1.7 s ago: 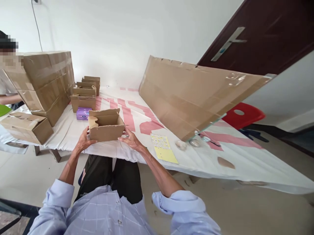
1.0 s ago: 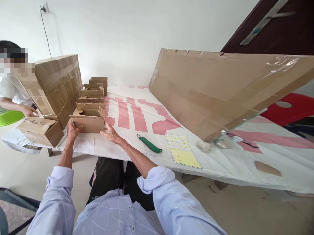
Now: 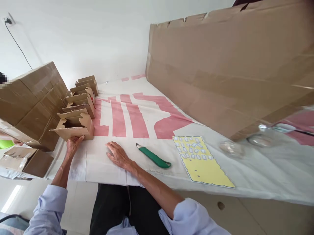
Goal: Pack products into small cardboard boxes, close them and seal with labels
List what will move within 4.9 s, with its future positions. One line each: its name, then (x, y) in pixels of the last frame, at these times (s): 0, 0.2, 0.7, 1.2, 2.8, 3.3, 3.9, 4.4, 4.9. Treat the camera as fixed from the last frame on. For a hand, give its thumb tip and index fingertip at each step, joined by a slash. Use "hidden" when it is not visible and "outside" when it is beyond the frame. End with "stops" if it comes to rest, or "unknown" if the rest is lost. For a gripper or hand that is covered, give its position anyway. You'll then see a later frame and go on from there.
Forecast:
small open cardboard box: (75, 127) (77, 119) (81, 109) (80, 108) (61, 134) stops
small taped cardboard box: (26, 162) (26, 162) (26, 162) (26, 162) (26, 162) (30, 163) (72, 161) (87, 158) (108, 161)
green utility knife: (154, 157) (154, 157) (154, 157) (154, 157) (150, 156) (149, 157) (150, 155) (148, 154) (150, 156)
left hand: (83, 135)/(79, 141) (84, 129)/(79, 134) (87, 118)/(84, 122) (87, 118)/(85, 118) (25, 177)/(18, 175) (13, 161)/(8, 161) (55, 167)/(50, 163) (75, 173)/(67, 151) (94, 177)/(83, 154)
right hand: (108, 153)/(103, 146) (108, 153)/(103, 147) (108, 155)/(103, 148) (108, 154)/(104, 148) (153, 161)/(153, 157) (153, 161)/(153, 157) (153, 159)/(153, 155) stops

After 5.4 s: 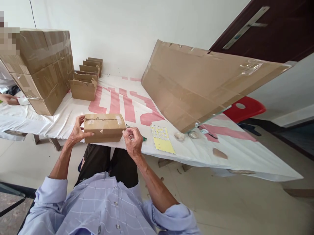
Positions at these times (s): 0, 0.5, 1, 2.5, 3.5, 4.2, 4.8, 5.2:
small taped cardboard box: (104, 127) (107, 126) (107, 127) (108, 127) (107, 127) (110, 127) (114, 127) (113, 128)
left hand: (94, 134)/(85, 117) (98, 136)/(88, 118) (98, 135)/(88, 118) (99, 135)/(90, 119) (94, 136)/(88, 120) (99, 142)/(91, 118) (104, 140)/(98, 121) (111, 142)/(106, 122)
right hand: (123, 131)/(124, 133) (104, 131)/(103, 135) (104, 131)/(104, 136) (134, 150)/(136, 153) (129, 128)/(126, 123) (123, 131)/(123, 119) (129, 124)/(127, 115) (112, 119)/(110, 124)

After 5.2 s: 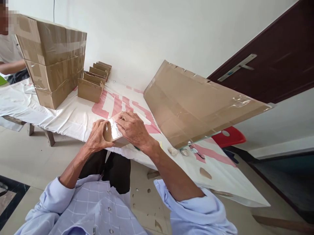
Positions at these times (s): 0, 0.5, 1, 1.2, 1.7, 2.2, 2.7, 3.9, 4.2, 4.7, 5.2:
small taped cardboard box: (117, 131) (117, 131) (117, 131) (117, 131) (115, 130) (108, 128) (104, 123) stops
small white label sticker: hidden hidden hidden hidden (115, 122) (121, 126) (139, 127) (157, 143) (158, 143) stops
left hand: (112, 144)/(111, 123) (112, 144)/(111, 124) (114, 144)/(112, 123) (114, 144)/(112, 123) (106, 141)/(104, 121) (94, 134)/(91, 115) (98, 131)/(93, 116) (99, 131)/(93, 118) (98, 130)/(93, 116) (97, 131)/(93, 117) (96, 133)/(92, 116)
right hand: (118, 122)/(115, 126) (118, 124)/(116, 127) (118, 122)/(116, 125) (118, 122)/(115, 126) (119, 119)/(119, 124) (120, 124)/(122, 128) (136, 131)/(135, 134) (153, 145)/(151, 146) stops

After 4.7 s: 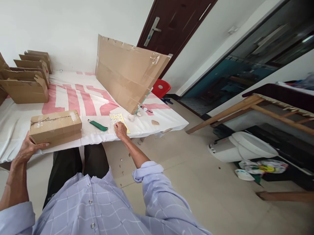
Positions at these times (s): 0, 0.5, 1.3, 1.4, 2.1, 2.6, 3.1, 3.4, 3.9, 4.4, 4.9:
small taped cardboard box: (56, 129) (57, 129) (58, 129) (58, 129) (58, 129) (67, 128) (68, 128) (65, 131) (58, 134) (47, 135) (42, 134)
left hand: (50, 143)/(42, 129) (52, 145)/(42, 128) (53, 145)/(42, 129) (52, 145)/(42, 129) (52, 145)/(43, 128) (61, 145)/(43, 123) (64, 144)/(48, 125) (55, 150)/(40, 129) (45, 148)/(35, 127) (32, 148)/(29, 130) (24, 147)/(25, 131)
right hand: (115, 126)/(114, 128) (117, 126)/(114, 127) (116, 127)/(115, 129) (116, 127)/(115, 129) (117, 127)/(115, 128) (117, 130)/(117, 130) (117, 129)/(117, 130) (117, 128)/(117, 129) (92, 131)/(90, 126) (73, 143)/(70, 131) (63, 151)/(57, 137)

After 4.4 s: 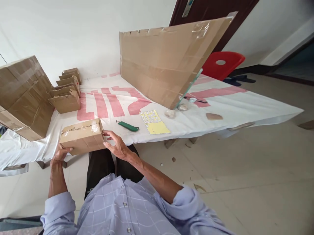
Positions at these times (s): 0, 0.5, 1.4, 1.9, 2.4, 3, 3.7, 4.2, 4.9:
small taped cardboard box: (82, 136) (79, 136) (89, 138) (90, 140) (90, 140) (90, 141) (91, 141) (90, 140) (90, 139)
green utility knife: (128, 126) (128, 126) (128, 126) (126, 128) (118, 116) (92, 127) (99, 122) (103, 118) (121, 128)
left hand: (73, 147)/(70, 132) (68, 146)/(68, 133) (76, 144)/(69, 136) (79, 144)/(76, 137) (80, 145)/(77, 136) (81, 146)/(79, 136) (81, 145)/(78, 137) (80, 144)/(77, 136) (79, 144)/(75, 132)
right hand: (104, 143)/(100, 133) (96, 150)/(90, 138) (108, 138)/(106, 130) (127, 132)/(128, 130) (118, 119)/(119, 122) (90, 128)/(95, 130) (97, 123)/(104, 123) (100, 122)/(109, 118) (122, 128)/(122, 127)

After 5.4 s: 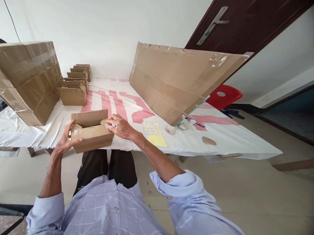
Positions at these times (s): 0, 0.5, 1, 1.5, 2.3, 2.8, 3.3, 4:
left hand: (82, 138)/(75, 120) (82, 137)/(75, 121) (83, 139)/(80, 128) (83, 139)/(80, 128) (84, 139)/(80, 131) (83, 138)/(81, 130) stops
right hand: (107, 125)/(103, 126) (108, 125)/(104, 127) (110, 122)/(109, 120) (108, 124)/(104, 123) (107, 121)/(109, 124) (107, 119)/(109, 121) (105, 115)/(108, 117) (103, 112)/(107, 117)

